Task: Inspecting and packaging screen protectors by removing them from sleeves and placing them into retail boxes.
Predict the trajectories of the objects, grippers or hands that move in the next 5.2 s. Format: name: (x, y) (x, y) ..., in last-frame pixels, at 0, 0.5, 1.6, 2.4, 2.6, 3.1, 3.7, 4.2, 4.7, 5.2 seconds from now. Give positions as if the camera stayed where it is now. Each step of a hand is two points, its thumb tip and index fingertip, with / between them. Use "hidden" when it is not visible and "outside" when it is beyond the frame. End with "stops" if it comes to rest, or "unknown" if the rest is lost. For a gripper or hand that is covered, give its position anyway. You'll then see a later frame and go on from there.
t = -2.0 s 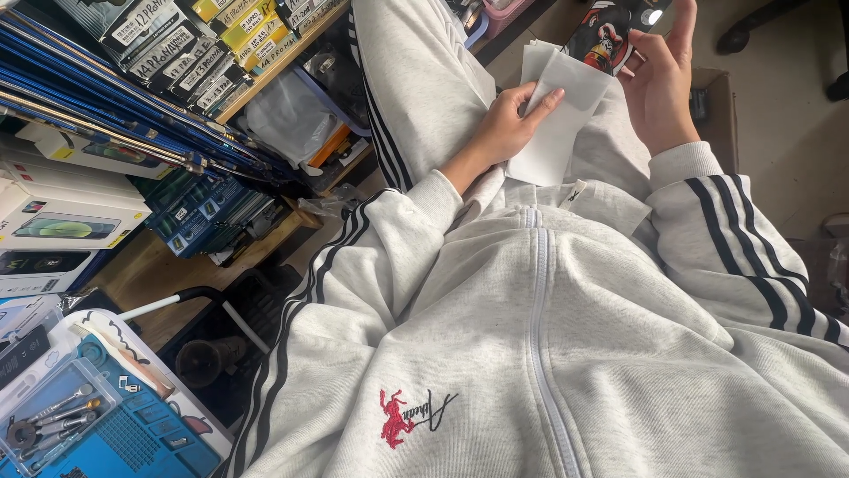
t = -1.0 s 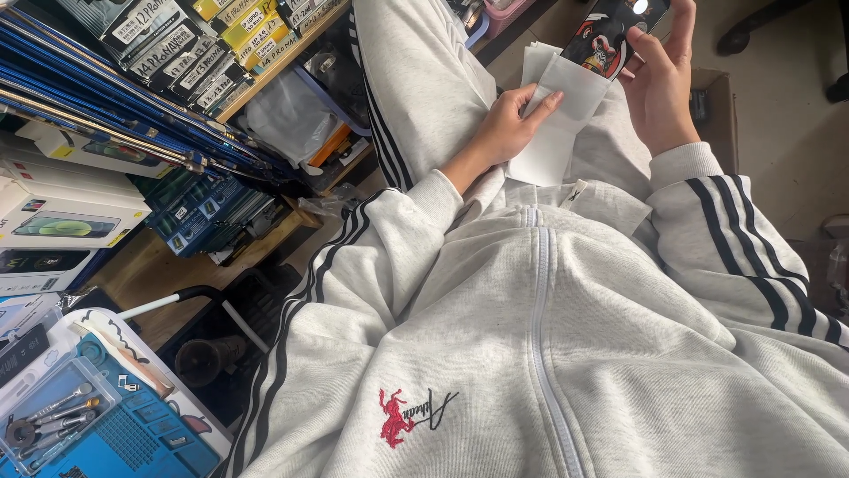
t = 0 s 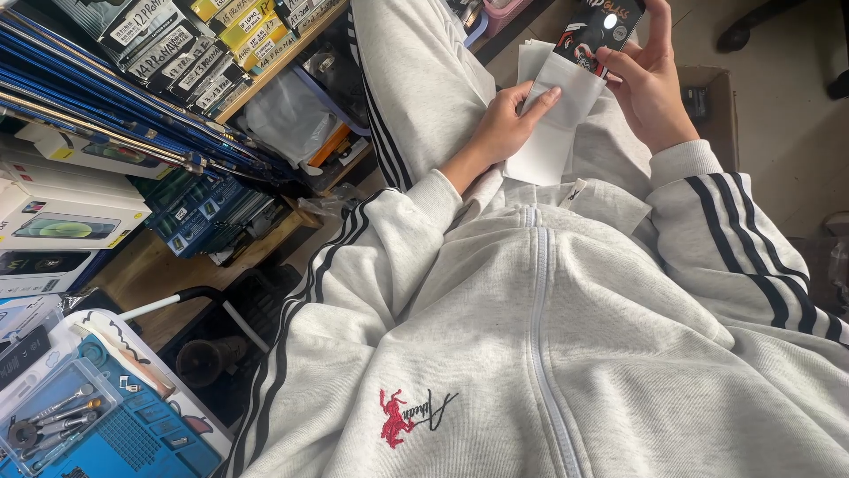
white translucent sleeve: (554, 117) (553, 116) (549, 114) (722, 130) (679, 189) hidden hidden hidden hidden hidden
stack of white sleeves: (528, 84) (526, 83) (523, 79) (552, 107) (556, 108) (559, 110) (551, 113) (555, 115) (529, 101) (534, 115)
white translucent sleeve: hidden hidden hidden hidden hidden hidden hidden (557, 114) (563, 103) (579, 75)
left hand: (558, 91)/(522, 114) (557, 88)/(555, 110) (550, 82)/(525, 110) (553, 79)/(573, 98) (558, 82)/(575, 100) (558, 87)/(576, 103) (541, 107)/(568, 101) (554, 106)/(575, 96) (542, 88)/(562, 78) (529, 73)/(546, 56)
right hand: (596, 54)/outside (596, 55)/outside (577, 67)/(572, 57) (745, 144)/(750, 139) (687, 191)/(687, 190) (640, 216)/(644, 206) (702, 7)/outside (579, 55)/(572, 59) (587, 49)/(591, 37) (638, 25)/(641, 22)

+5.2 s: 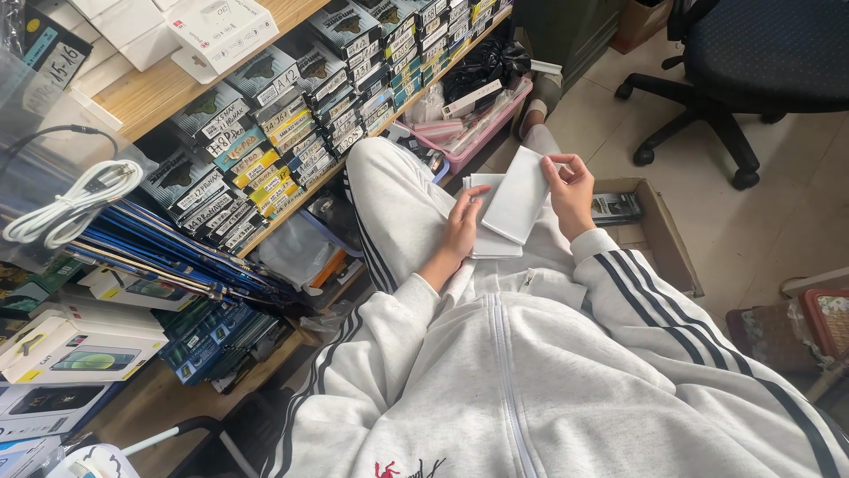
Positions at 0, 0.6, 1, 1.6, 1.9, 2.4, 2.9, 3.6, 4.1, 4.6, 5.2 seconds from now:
stack of white sleeves: (488, 226) (502, 248) (503, 248) (503, 251) (501, 246) (487, 224) (488, 211) (496, 231) (497, 230) stops
white translucent sleeve: (516, 195) (508, 204) (508, 203) (512, 205) (515, 205) (511, 214) (509, 222) (505, 219) (501, 218) stops
black screen protector with gold logo: hidden hidden hidden hidden (545, 162) (525, 157) (542, 163) (539, 160) (515, 171) (495, 165) (508, 169)
left hand: (478, 198)/(488, 186) (516, 216)/(505, 219) (515, 215)/(504, 219) (516, 219)/(507, 221) (514, 218)/(508, 217) (512, 209)/(509, 217) (507, 214)/(497, 233) (499, 209)/(495, 229) (494, 206)/(491, 223) (481, 200)/(480, 219) (489, 203)/(486, 221)
right hand: (546, 161)/(549, 159) (537, 162)/(532, 163) (540, 163)/(532, 161) (540, 165)/(536, 164) (557, 151)/(553, 155) (532, 165)/(529, 171) (564, 148)/(558, 149) (567, 146)/(559, 150) (538, 163)/(548, 138) (503, 193)/(489, 176) (532, 167)/(517, 154)

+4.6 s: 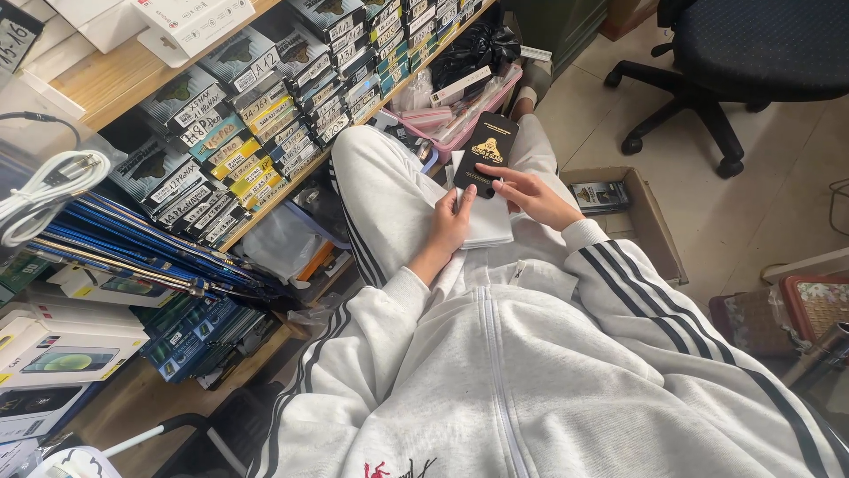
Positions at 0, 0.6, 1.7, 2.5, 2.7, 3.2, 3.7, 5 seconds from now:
black screen protector with gold logo: (486, 154) (499, 158) (496, 153) (499, 155) (494, 153) (508, 164) (505, 164) (497, 159)
right hand: (495, 183)/(479, 165) (523, 156)/(508, 142) (504, 178)/(489, 166) (495, 185)/(490, 146) (486, 199)/(471, 173) (519, 158)/(509, 137) (499, 176)/(501, 132) (503, 171)/(506, 130)

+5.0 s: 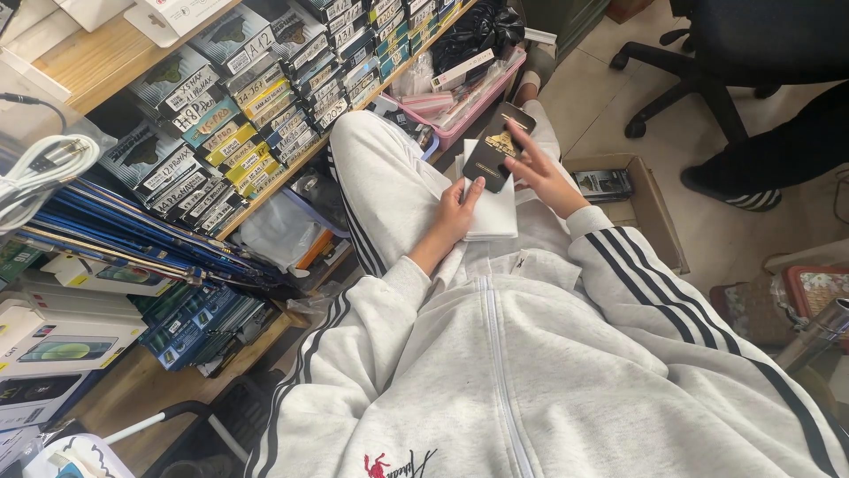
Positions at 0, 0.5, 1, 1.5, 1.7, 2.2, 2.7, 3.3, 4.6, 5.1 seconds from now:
black screen protector with gold logo: (500, 146) (486, 137) (499, 141) (505, 148) (501, 146) (509, 152) (507, 152) (504, 146) stops
right hand: (506, 158)/(510, 115) (491, 184)/(476, 170) (523, 142)/(515, 119) (509, 167)/(507, 128) (494, 185)/(478, 159) (512, 156)/(501, 133) (509, 163)/(513, 119) (502, 174)/(486, 157) (511, 156)/(497, 140) (508, 158)/(506, 121)

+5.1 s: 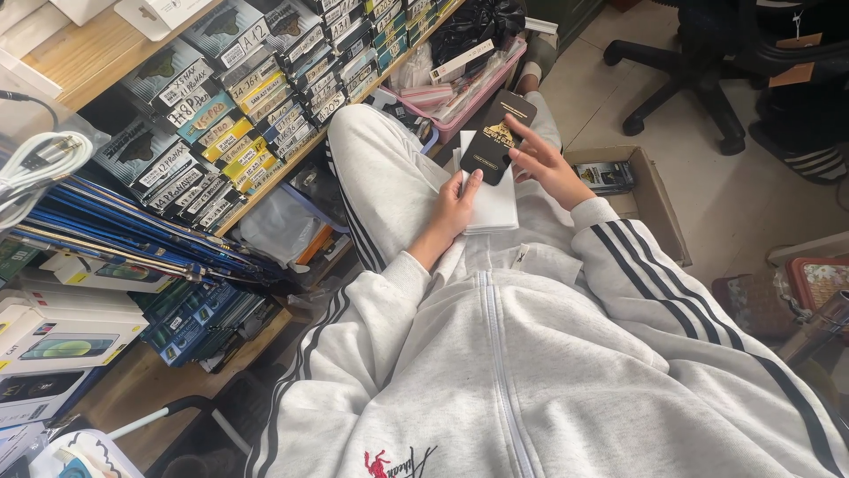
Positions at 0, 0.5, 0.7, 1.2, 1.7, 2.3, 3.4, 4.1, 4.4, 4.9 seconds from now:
black screen protector with gold logo: (499, 137) (492, 129) (492, 130) (504, 141) (500, 138) (516, 147) (506, 140) (504, 140) (491, 135) (496, 135)
left hand: (477, 173)/(478, 190) (473, 171)/(475, 187) (473, 171)/(475, 188) (483, 176)/(482, 193) (481, 174)/(481, 192) (493, 180)/(493, 194) (482, 180)/(484, 190) (482, 175)/(482, 192) stops
right hand: (509, 151)/(506, 113) (500, 173)/(484, 173) (496, 171)/(482, 180) (532, 129)/(534, 97) (493, 177)/(480, 144) (528, 133)/(522, 107) (501, 174)/(482, 164) (515, 148)/(522, 106) (505, 182)/(490, 156) (520, 151)/(503, 141)

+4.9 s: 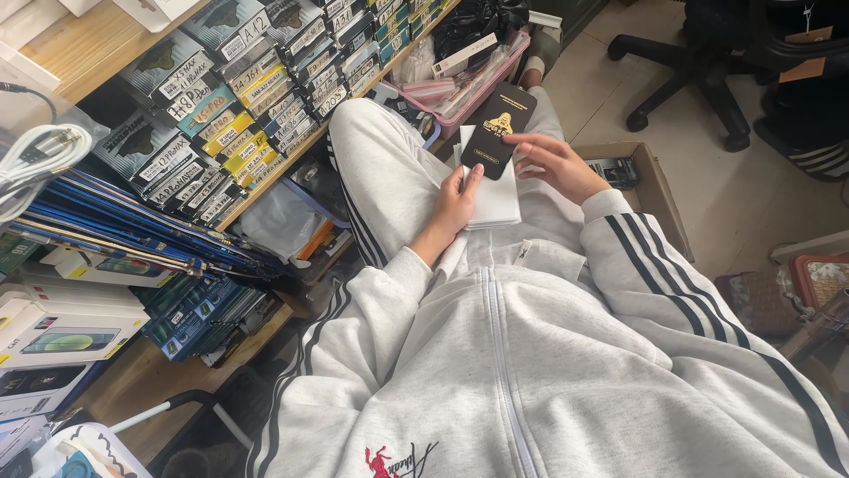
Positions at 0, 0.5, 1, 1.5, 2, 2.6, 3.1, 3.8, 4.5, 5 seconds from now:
stack of white sleeves: (488, 193) (491, 197) (474, 183) (474, 185) (474, 185) (472, 184) (473, 186) (471, 187) (493, 190) (498, 192)
white translucent sleeve: (492, 183) (498, 187) (500, 190) (502, 195) (501, 192) (502, 193) (500, 197) (499, 197) (549, 144) (642, 217)
black screen protector with gold logo: (499, 130) (508, 133) (516, 140) (555, 104) (551, 101) (539, 109) (515, 136) (508, 142) hidden hidden
left hand: (478, 168)/(479, 186) (486, 171)/(486, 190) (477, 160)/(486, 159) (491, 176)/(496, 187) (491, 175)/(495, 186) (487, 173)/(494, 185) (488, 175)/(493, 189) (487, 172)/(491, 188) (479, 166)/(504, 175) (489, 171)/(507, 177)
right hand: (523, 147)/(506, 137) (524, 139)/(521, 118) (525, 139)/(523, 136) (564, 110)/(563, 106) (560, 110)/(560, 103) (550, 115)/(548, 107) (522, 143)/(520, 123) (522, 147)/(521, 128) (587, 118)/(589, 105) (656, 228)/(662, 221)

